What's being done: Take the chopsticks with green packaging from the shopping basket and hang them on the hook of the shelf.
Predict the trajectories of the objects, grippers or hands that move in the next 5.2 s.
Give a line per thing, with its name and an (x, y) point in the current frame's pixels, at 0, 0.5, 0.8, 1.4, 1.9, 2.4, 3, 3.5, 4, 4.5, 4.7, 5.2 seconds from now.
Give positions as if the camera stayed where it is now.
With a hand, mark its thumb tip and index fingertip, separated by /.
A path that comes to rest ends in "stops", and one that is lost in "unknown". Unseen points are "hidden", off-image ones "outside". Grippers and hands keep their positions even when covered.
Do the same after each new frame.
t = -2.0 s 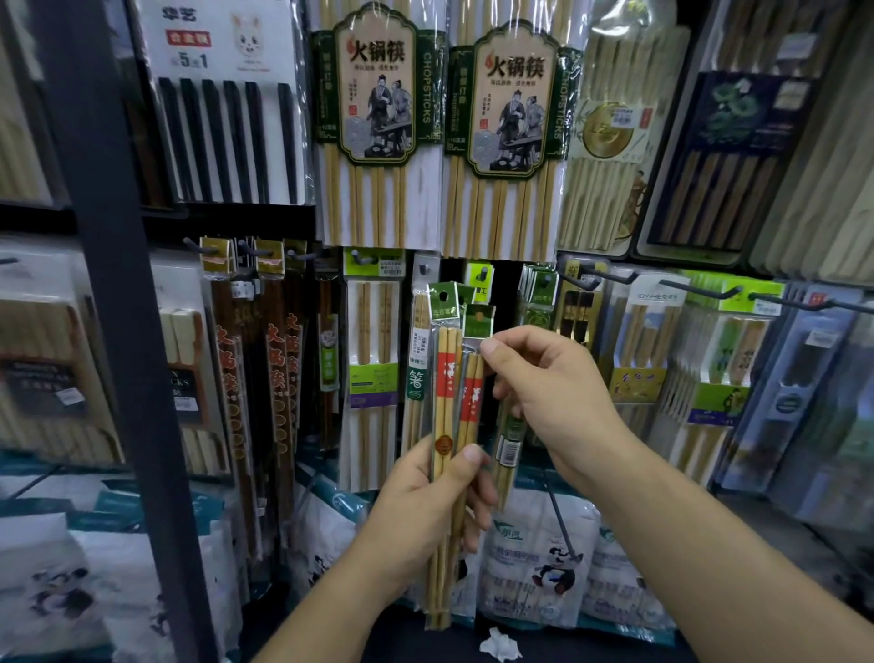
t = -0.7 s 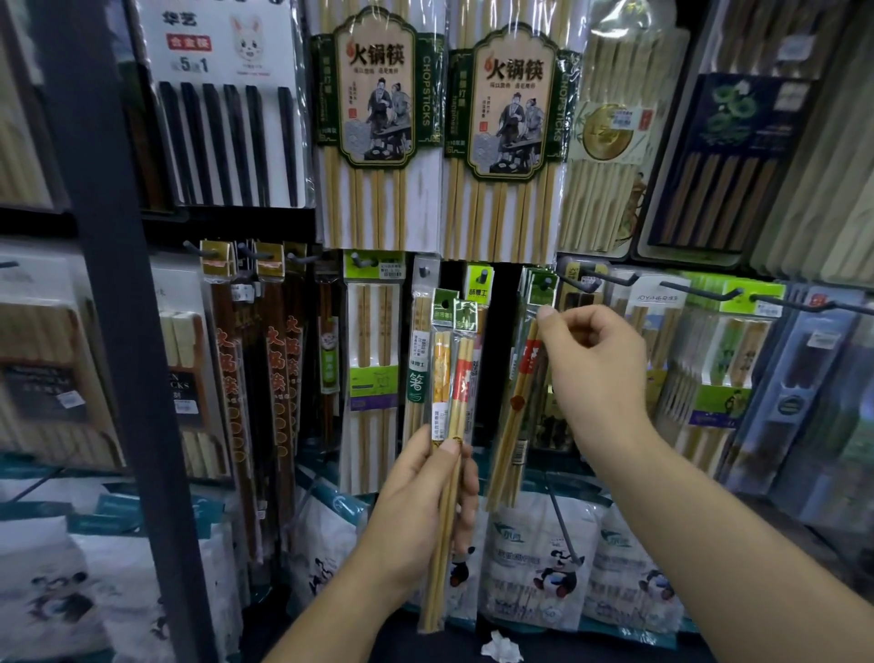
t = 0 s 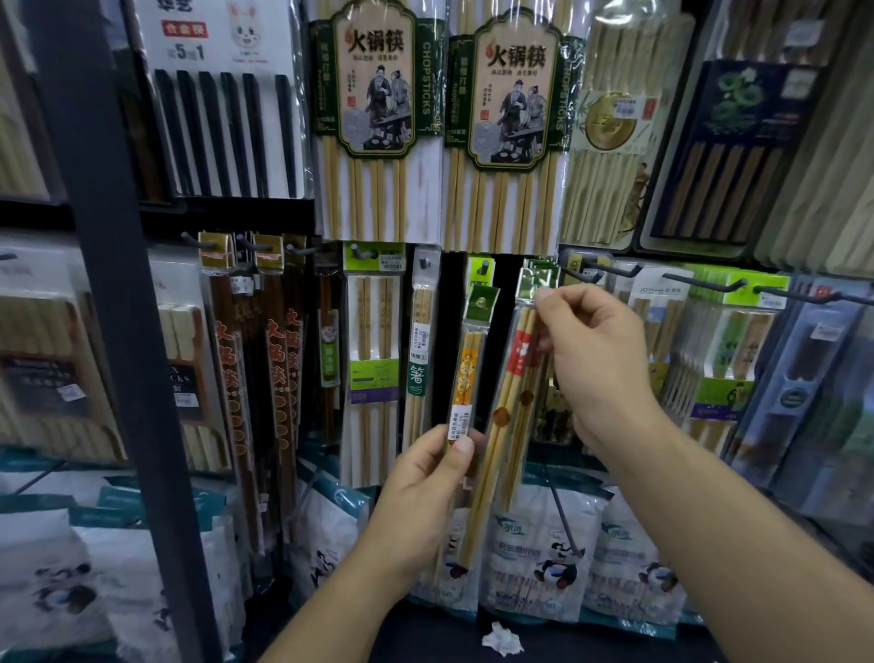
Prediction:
red-label chopstick pack: (504, 410) (530, 395) (531, 397) (535, 395) hidden hidden hidden hidden hidden hidden hidden hidden
orange-label chopstick pack: (457, 440) (457, 444) (458, 445) (488, 429) (504, 408) (509, 409) (511, 387) (506, 357) (504, 364) (504, 364) hidden hidden
left hand: (469, 439)/(496, 440) (465, 443)/(492, 448) (465, 443)/(493, 449) (508, 422)/(523, 434) (535, 405)/(539, 426) (535, 413)/(533, 410) (529, 332)/(506, 309) (521, 311)/(507, 302) (540, 384)/(505, 342) outside outside outside
right hand: (542, 289)/(532, 309) (563, 272)/(555, 315) (564, 276)/(559, 321) (541, 292)/(536, 331) (569, 268)/(556, 307) (560, 277)/(560, 327) (558, 324)/(538, 302) (532, 311)/(514, 303) (544, 395)/(541, 369) outside outside outside

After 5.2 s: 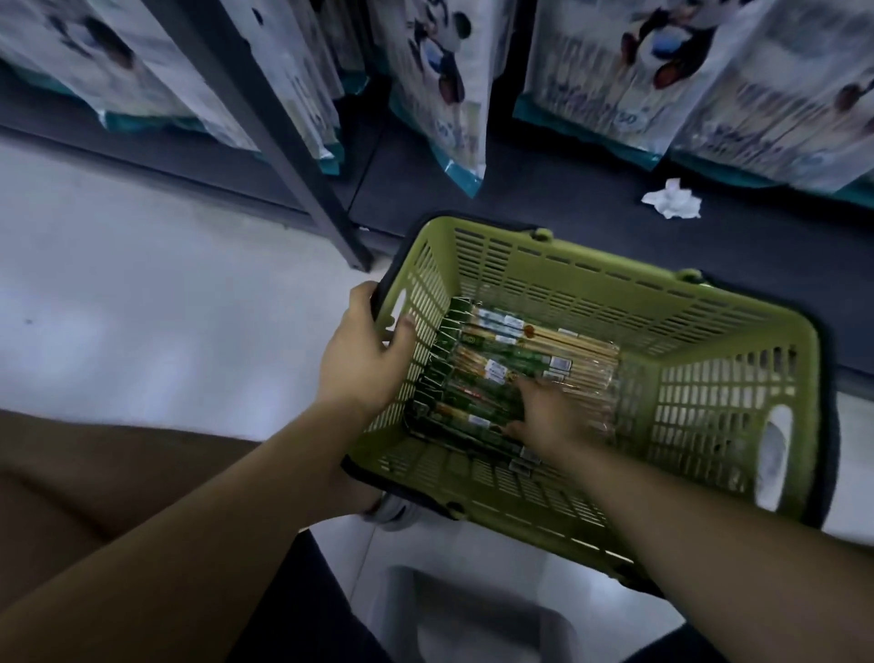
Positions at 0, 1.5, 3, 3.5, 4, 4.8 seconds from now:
bunch of green chopstick packs: hidden (403, 335) (419, 347) (413, 351) (416, 339) (423, 350)
left hand: (406, 313)/(390, 294) (411, 290)/(420, 299) (466, 331)/(454, 321) (430, 322)/(432, 327) (437, 319)/(434, 327) (450, 329)/(444, 325)
right hand: (505, 427)/(515, 381) (495, 417)/(496, 407) (465, 377)/(479, 392) (503, 428)/(510, 396) (517, 436)/(517, 380) (490, 402)/(496, 381)

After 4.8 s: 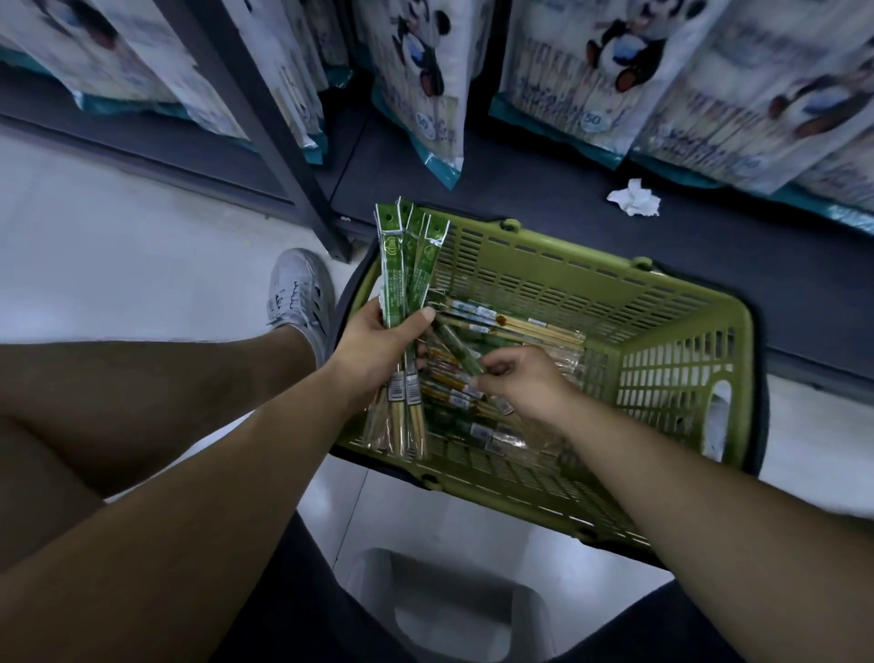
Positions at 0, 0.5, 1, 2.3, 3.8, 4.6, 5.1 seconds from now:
bunch of green chopstick packs: (403, 331) (404, 324) (401, 318) (396, 320) (607, 97) hidden hidden
left hand: (428, 311)/(423, 308) (432, 296)/(421, 282) (423, 296)/(420, 290) (417, 304)/(413, 292) (798, 3)/outside unknown
right hand: (466, 383)/(472, 364) (467, 356)/(480, 330) (464, 353)/(469, 358) (484, 428)/(481, 414) outside unknown

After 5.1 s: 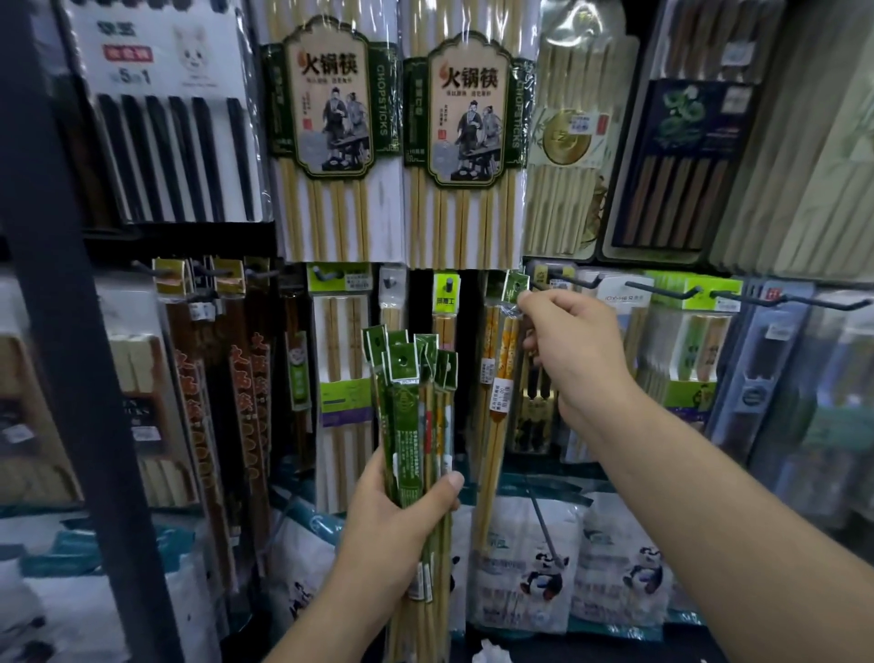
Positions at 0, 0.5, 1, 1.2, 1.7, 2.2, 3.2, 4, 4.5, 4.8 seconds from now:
bunch of green chopstick packs: (417, 492) (419, 492) (415, 496) (414, 496) (403, 498) (411, 501) (404, 503) (405, 505) stops
blue-label chopstick pack: hidden (446, 501) (445, 506) (446, 506) (494, 436) (501, 418) (507, 407) hidden hidden hidden
green chopstick pack: hidden hidden hidden hidden hidden hidden (467, 472) (499, 416) (497, 389) (497, 389)
green chopstick pack: hidden hidden hidden hidden hidden hidden hidden (424, 505) (438, 510) (446, 511)
left hand: (460, 469)/(426, 442) (471, 463)/(429, 430) (468, 479)/(436, 443) (468, 477)/(434, 443) (446, 474)/(429, 461) (455, 478)/(435, 462) (445, 480)/(431, 457) (450, 486)/(434, 474) (473, 498)/(438, 469) (453, 475)/(423, 448)
right hand: (526, 300)/(525, 326) (518, 298)/(511, 330) (455, 371)/(444, 388) (447, 386)/(443, 388) (511, 309)/(499, 326) (519, 292)/(511, 325) (496, 333)/(479, 342) (518, 296)/(507, 325) (423, 387)/(437, 404) (439, 381)/(443, 397)

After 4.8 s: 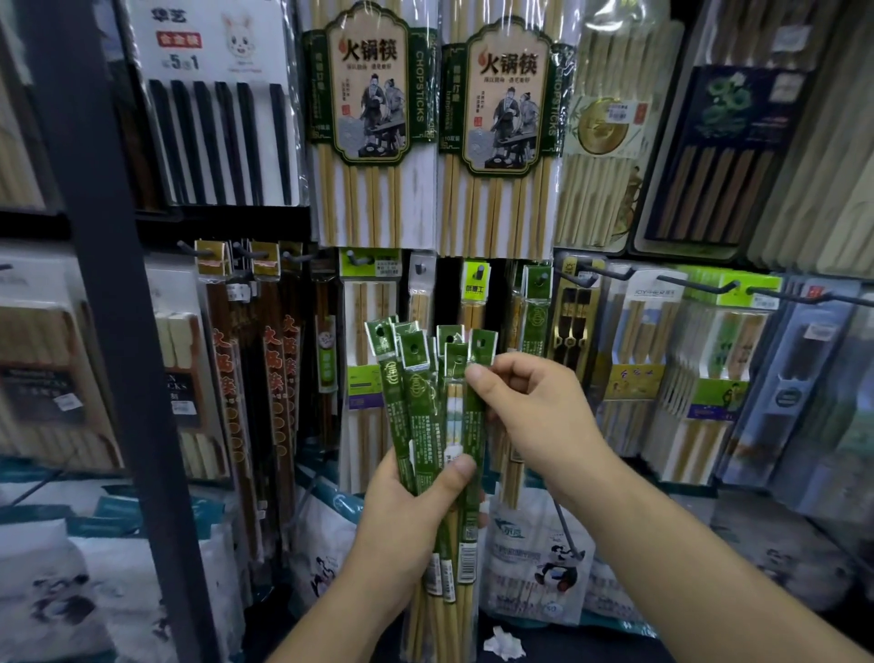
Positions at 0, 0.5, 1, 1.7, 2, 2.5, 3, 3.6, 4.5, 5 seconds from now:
green chopstick pack: (471, 492) (517, 416) (525, 401) (521, 376) (521, 376) hidden hidden hidden hidden hidden
blue-label chopstick pack: (452, 492) (447, 501) (447, 503) (453, 505) (462, 503) (528, 405) (525, 405) (530, 383) hidden hidden
green chopstick pack: hidden hidden hidden hidden hidden hidden (438, 491) (448, 493) (525, 417) (528, 408)
left hand: (480, 458)/(448, 432) (459, 459)/(444, 452) (460, 461)/(446, 452) (466, 464)/(455, 458) (472, 464)/(459, 452) (458, 453)/(451, 473) (448, 451)/(454, 500) (465, 461)/(467, 480) (462, 452)/(451, 496) (435, 436)/(451, 488)
right hand: (467, 366)/(470, 383) (545, 282)/(538, 290) (547, 288)/(539, 315) (504, 348)/(501, 363) (478, 381)/(470, 401) (552, 281)/(544, 317) (552, 282)/(545, 320) (472, 362)/(469, 376) (550, 279)/(533, 296) (550, 286)/(542, 323)

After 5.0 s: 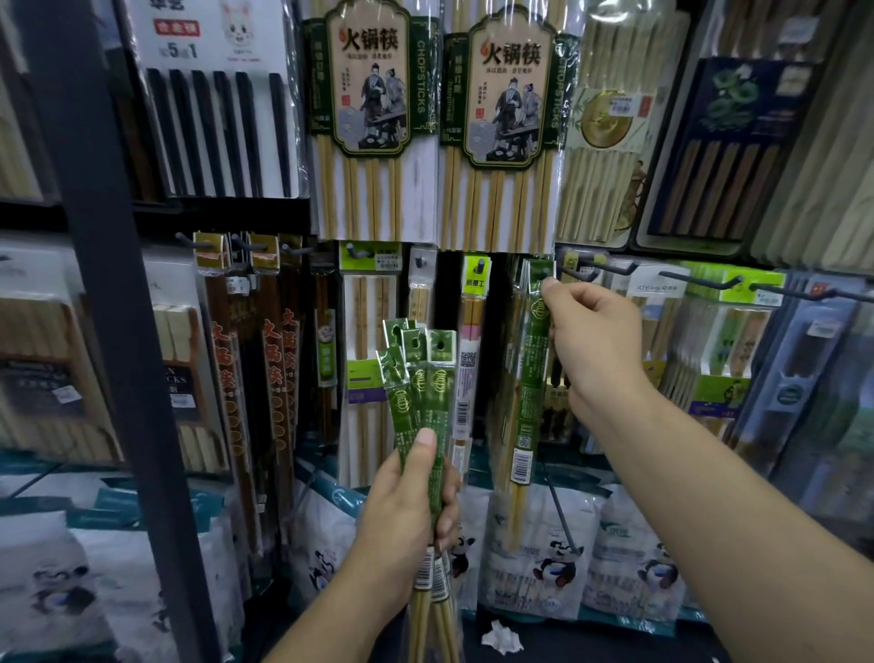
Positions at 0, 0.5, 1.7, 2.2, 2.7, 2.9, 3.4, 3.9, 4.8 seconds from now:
green chopstick pack: (529, 403) (519, 375) hidden hidden hidden hidden hidden hidden hidden
green chopstick pack: (433, 492) (440, 493) (531, 398) (519, 374) hidden hidden hidden hidden hidden
green chopstick pack: hidden hidden hidden (437, 503) (486, 449) (531, 406) (537, 404) (535, 408) (524, 381)
green chopstick pack: hidden hidden hidden hidden hidden hidden (429, 499) (430, 498) (452, 490)
left hand: (434, 431)/(450, 482) (445, 437)/(451, 485) (444, 436)/(458, 476) (445, 440)/(461, 465) (428, 438)/(445, 481) (441, 439)/(448, 476) (444, 441)/(452, 473) (439, 446)/(452, 462) (458, 448)/(471, 455)
right hand: (552, 281)/(543, 318) (502, 331)/(497, 353) (551, 282)/(556, 321) (474, 348)/(470, 365) (509, 311)/(502, 324) (548, 278)/(534, 305) (555, 274)/(551, 314) (550, 282)/(548, 317) (474, 358)/(466, 379)

